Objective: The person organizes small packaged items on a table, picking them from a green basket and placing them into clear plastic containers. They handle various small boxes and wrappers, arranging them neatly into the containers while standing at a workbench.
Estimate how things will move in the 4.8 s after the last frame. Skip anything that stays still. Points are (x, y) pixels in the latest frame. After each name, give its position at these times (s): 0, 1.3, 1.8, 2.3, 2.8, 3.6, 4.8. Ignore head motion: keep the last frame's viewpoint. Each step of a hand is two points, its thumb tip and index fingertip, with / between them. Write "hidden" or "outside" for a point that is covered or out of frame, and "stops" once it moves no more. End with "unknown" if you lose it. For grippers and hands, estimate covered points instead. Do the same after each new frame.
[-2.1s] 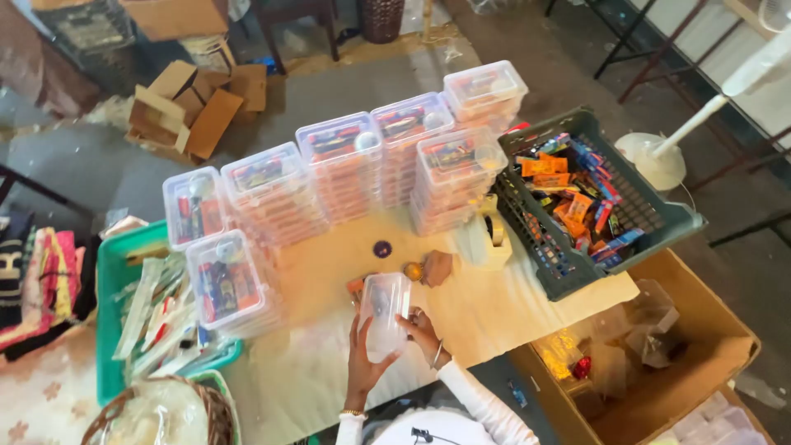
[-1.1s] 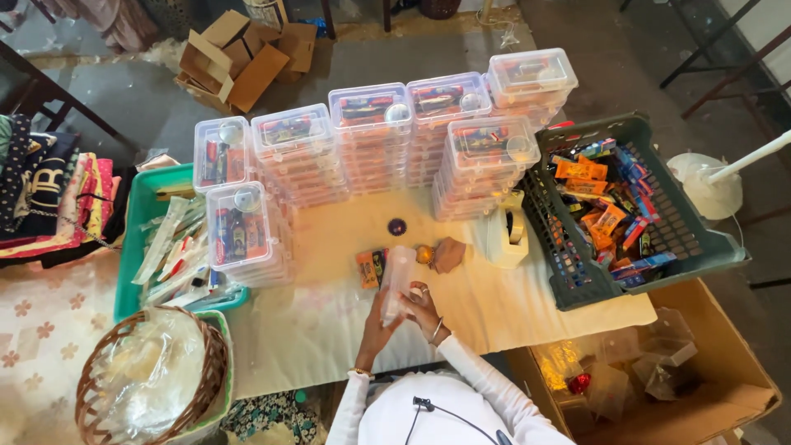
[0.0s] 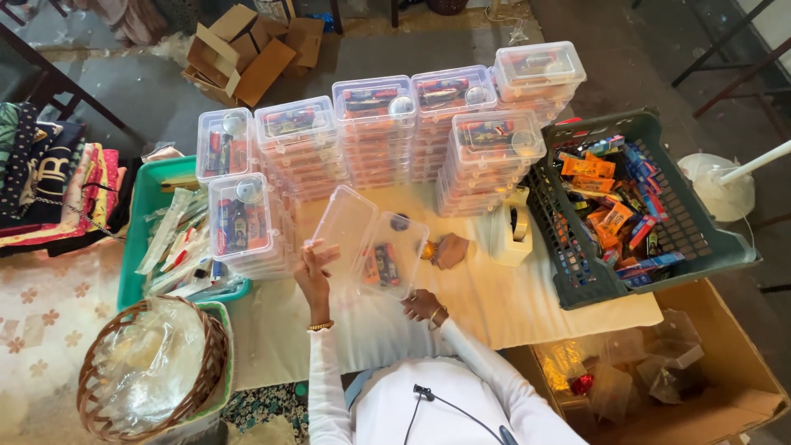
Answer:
clear plastic box with hinged lid: (376, 250) (373, 261) (375, 254) (386, 261) (388, 266) stops
bunch of orange, black and blue-red packets: (381, 266) (443, 253) (442, 250) (410, 259) (382, 277) stops
left hand: (307, 246)/(322, 241) (335, 246)/(326, 241) (364, 281)/(344, 270) (363, 283)/(351, 265) (361, 282)/(356, 266) (382, 290)/(377, 273) (371, 291)/(375, 274)
right hand: (399, 301)/(403, 303) (452, 269)/(453, 267) (458, 258)/(461, 255) (434, 255)/(435, 246) (405, 269)/(405, 256) (400, 277)/(406, 254) (399, 288)/(390, 270)

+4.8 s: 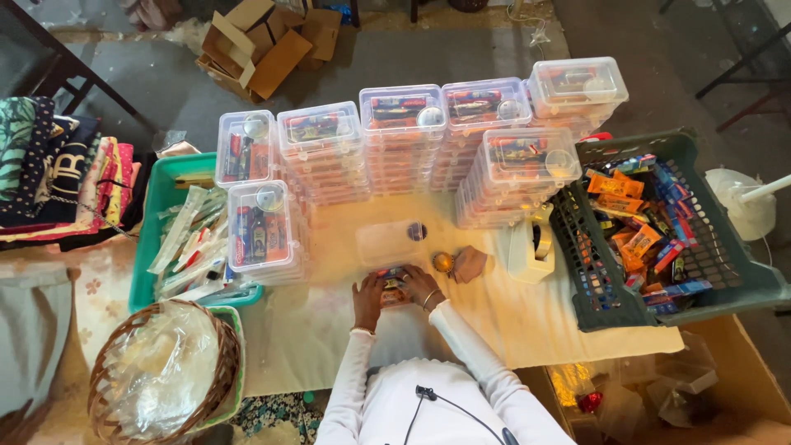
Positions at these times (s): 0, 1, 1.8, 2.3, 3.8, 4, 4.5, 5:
small round cup with yellow contents: (442, 262) (442, 262) (442, 262) hidden (415, 276) stops
left hand: (377, 294)/(381, 278) (371, 293)/(361, 280) stops
right hand: (405, 292)/(397, 274) (398, 284)/(406, 262) (422, 286)/(427, 271) (433, 263)/(430, 239) (412, 273)/(417, 263) (411, 281)/(414, 269) (413, 273)/(416, 268) (418, 285)/(414, 268)

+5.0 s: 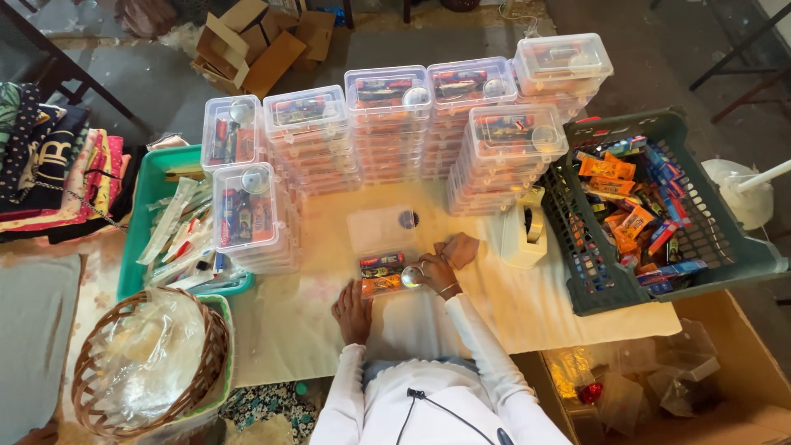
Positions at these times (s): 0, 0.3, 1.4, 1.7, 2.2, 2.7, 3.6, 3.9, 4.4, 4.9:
clear plastic box with hinged lid: (391, 262) (391, 262) (391, 263) (391, 272) (388, 269) (388, 270) (355, 223) (250, 125) (287, 99) (299, 100)
bunch of orange, black and blue-red packets: (382, 273) (382, 273) (382, 273) (382, 273) (382, 273) (382, 273) (341, 230) (235, 128) (276, 100) (290, 101)
small round cup with yellow contents: (412, 277) (409, 274) (411, 273) (411, 273) (411, 273) (411, 273) (385, 216) (285, 112) (315, 99) (327, 104)
left hand: (371, 297)/(357, 278) (371, 297)/(357, 279) (374, 298)/(359, 279) (373, 299)/(350, 280) (356, 294)/(348, 280) (361, 293)/(352, 281) (309, 262)/(325, 251) (222, 159)/(229, 156) (250, 109)/(255, 115) (261, 103)/(259, 109)
right hand: (415, 281)/(411, 265) (413, 279)/(411, 265) (418, 228)/(413, 228) (428, 241)/(417, 243) (420, 273)/(422, 261) (416, 275)/(420, 264) (430, 263)/(428, 259) stops

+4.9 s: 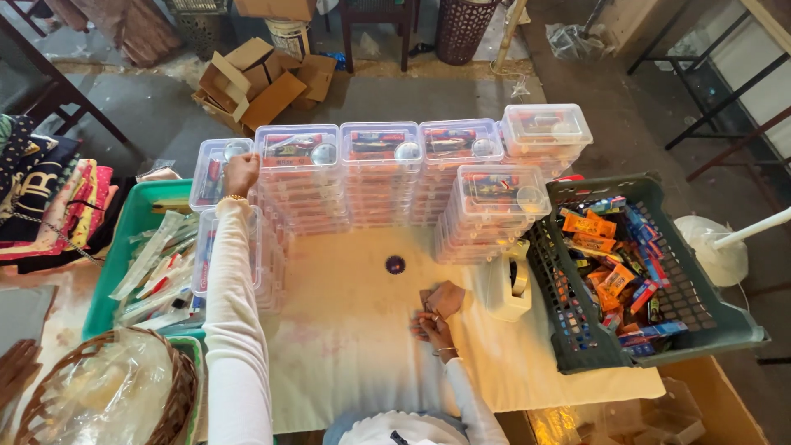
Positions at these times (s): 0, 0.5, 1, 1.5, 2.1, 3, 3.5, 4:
small blue and red carton: hidden hidden hidden hidden hidden (641, 228) (605, 256) hidden
left hand: (258, 152)/(257, 156) (291, 181)/(254, 159) (426, 361)/(398, 312) (421, 351)/(409, 320) (413, 337)/(410, 321) (449, 380)/(412, 320) (455, 381)/(421, 322) (437, 386)/(408, 324)
right hand: (421, 318)/(418, 314) (434, 321)/(433, 315) (588, 252)/(592, 242) (585, 235)/(601, 225) (592, 228)/(605, 217) (622, 231)/(646, 233) (587, 265)/(607, 266) (586, 252)/(611, 257)

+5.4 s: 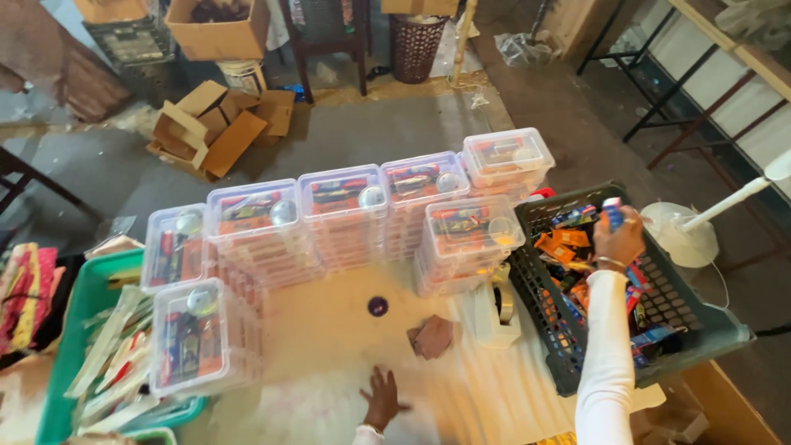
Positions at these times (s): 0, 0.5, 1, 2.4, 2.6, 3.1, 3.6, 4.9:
small brown cloth: (431, 337) (431, 337) (431, 337) (360, 356) (351, 364) (348, 339) (366, 334) (343, 370)
small blue and red carton: (614, 216) (404, 331) (347, 379) hidden hidden (350, 368) (357, 347) (310, 352)
small black bottle with green label: hidden (397, 382) hidden (361, 341) stops
small orange packet: hidden (412, 354) (350, 396) hidden (385, 373) stops
left hand: (409, 417)/(380, 367) outside outside (373, 394)/(363, 380) (364, 405)/(364, 395) (355, 367)/(348, 351) (369, 366)/(358, 366) (334, 358)/(317, 352)
right hand: (603, 217)/(624, 206) (410, 360)/(402, 335) (361, 374)/(350, 366) (359, 363)/(356, 361) (355, 366)/(347, 356) (345, 345)/(352, 327) (371, 332)/(367, 333) (355, 356)/(356, 366)

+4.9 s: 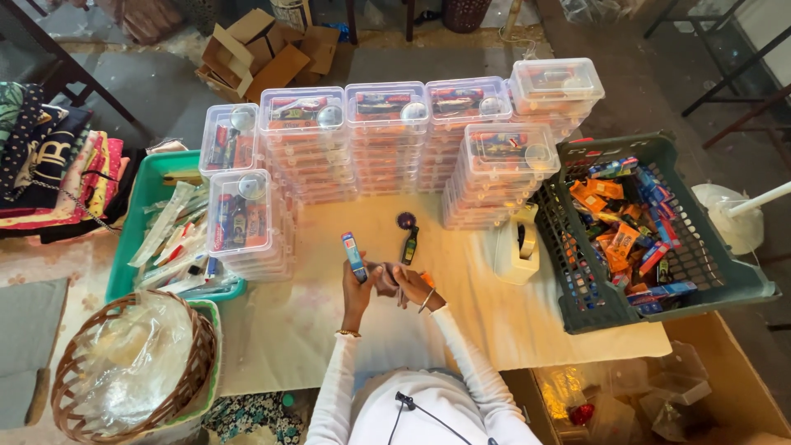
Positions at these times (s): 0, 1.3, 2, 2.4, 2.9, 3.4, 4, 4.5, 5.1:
small brown cloth: (382, 278) (386, 268) (370, 273) (388, 296) (391, 303) (392, 290) (387, 289) (400, 285) (395, 277)
small blue and red carton: (355, 257) (350, 262) (350, 265) (371, 276) (366, 272) (358, 269) (351, 267) (387, 260) (407, 259)
left hand: (376, 265)/(361, 257) (367, 266)/(381, 268) (371, 286)/(362, 272) (381, 304)/(384, 292) (370, 284)/(378, 284) (381, 287)/(372, 279) (373, 282)/(368, 275) (390, 278)/(385, 277) (399, 294)/(399, 286)
right hand: (395, 266)/(392, 280) (385, 293)/(371, 281) (389, 280)/(378, 279) (404, 259)/(398, 250) (405, 279)/(394, 278) (400, 272)/(407, 252) (386, 294)/(389, 264) (411, 267)/(410, 264) (395, 266)/(395, 258)

